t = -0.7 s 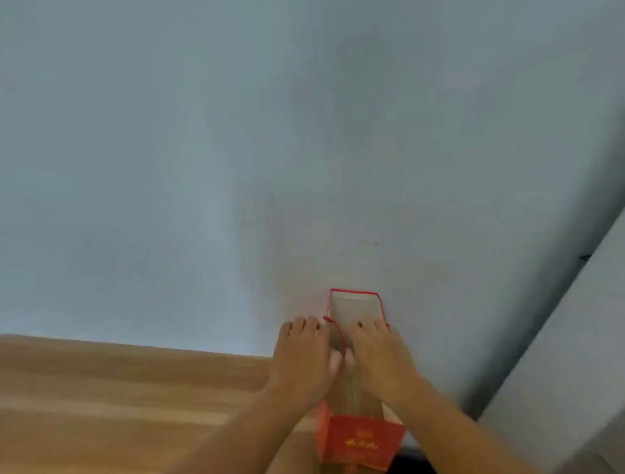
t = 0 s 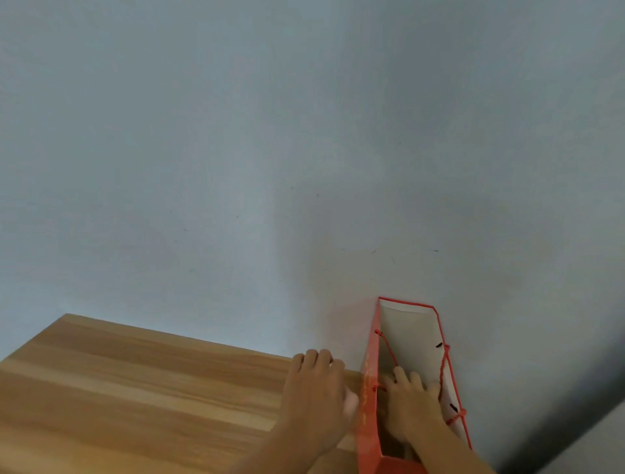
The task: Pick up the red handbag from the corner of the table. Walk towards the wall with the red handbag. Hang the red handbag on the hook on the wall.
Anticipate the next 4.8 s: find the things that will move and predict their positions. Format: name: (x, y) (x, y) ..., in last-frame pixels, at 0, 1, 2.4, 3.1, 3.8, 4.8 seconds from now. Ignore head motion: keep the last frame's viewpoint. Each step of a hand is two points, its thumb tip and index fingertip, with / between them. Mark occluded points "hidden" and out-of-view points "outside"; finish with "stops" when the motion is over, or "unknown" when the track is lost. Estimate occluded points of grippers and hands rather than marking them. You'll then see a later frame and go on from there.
red paper gift bag: (410, 401) (407, 388) hidden hidden outside outside
left hand: (349, 385)/(339, 370) (409, 344)/(373, 327) unknown
right hand: (381, 404)/(382, 377) (394, 308)/(398, 307) unknown

